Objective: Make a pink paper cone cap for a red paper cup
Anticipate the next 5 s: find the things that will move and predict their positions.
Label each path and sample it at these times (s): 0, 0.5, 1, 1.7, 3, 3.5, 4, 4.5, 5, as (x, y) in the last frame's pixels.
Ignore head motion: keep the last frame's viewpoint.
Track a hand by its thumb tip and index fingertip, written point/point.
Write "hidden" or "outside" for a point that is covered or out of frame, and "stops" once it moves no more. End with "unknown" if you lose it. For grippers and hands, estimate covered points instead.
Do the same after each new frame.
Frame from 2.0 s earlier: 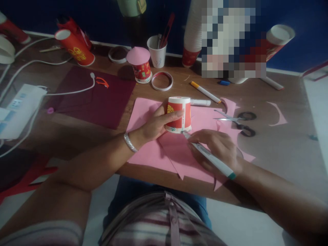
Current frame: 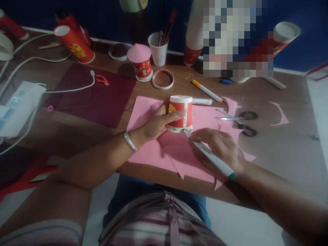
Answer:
right hand: (192, 141)/(191, 142) (192, 142)/(190, 144) (193, 142)/(191, 145) (194, 139)/(192, 141) (194, 140)/(193, 142) (193, 140)/(191, 140) (194, 137)/(194, 136) stops

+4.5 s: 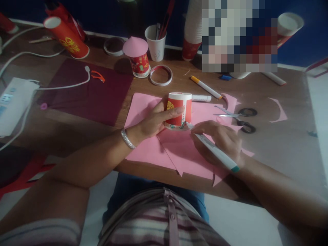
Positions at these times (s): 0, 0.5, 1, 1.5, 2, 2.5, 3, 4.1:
white marker with green end: (212, 147) (211, 148) (211, 149) (211, 152) stops
left hand: (185, 108)/(183, 102) (184, 108)/(183, 100) (185, 107)/(184, 100) (184, 107)/(183, 101) (180, 102)/(184, 89) (183, 105)/(183, 103) stops
right hand: (194, 134)/(193, 133) (193, 134)/(193, 135) (192, 135)/(192, 136) (192, 138)/(191, 139) (192, 138)/(190, 139) (192, 139)/(192, 141) stops

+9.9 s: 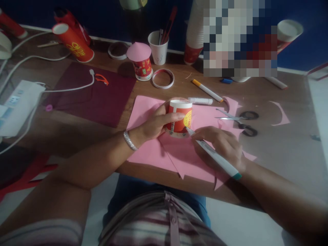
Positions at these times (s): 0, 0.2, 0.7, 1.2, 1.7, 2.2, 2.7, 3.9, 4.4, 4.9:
white marker with green end: (214, 153) (214, 153) (213, 155) (213, 157) (213, 158) (210, 161) (210, 158) stops
left hand: (185, 115)/(188, 104) (184, 114)/(188, 104) (183, 112)/(186, 106) (183, 111)/(186, 105) (177, 105)/(183, 92) (184, 111)/(185, 97) (184, 110)/(187, 100) (185, 111)/(187, 98) (190, 116)/(186, 107) (184, 110)/(185, 105)
right hand: (195, 140)/(193, 140) (195, 139)/(194, 140) (194, 140)/(193, 142) (194, 143)/(192, 145) (196, 145)/(191, 145) (196, 151)/(188, 148) (195, 146)/(190, 146) (192, 148)/(188, 148) stops

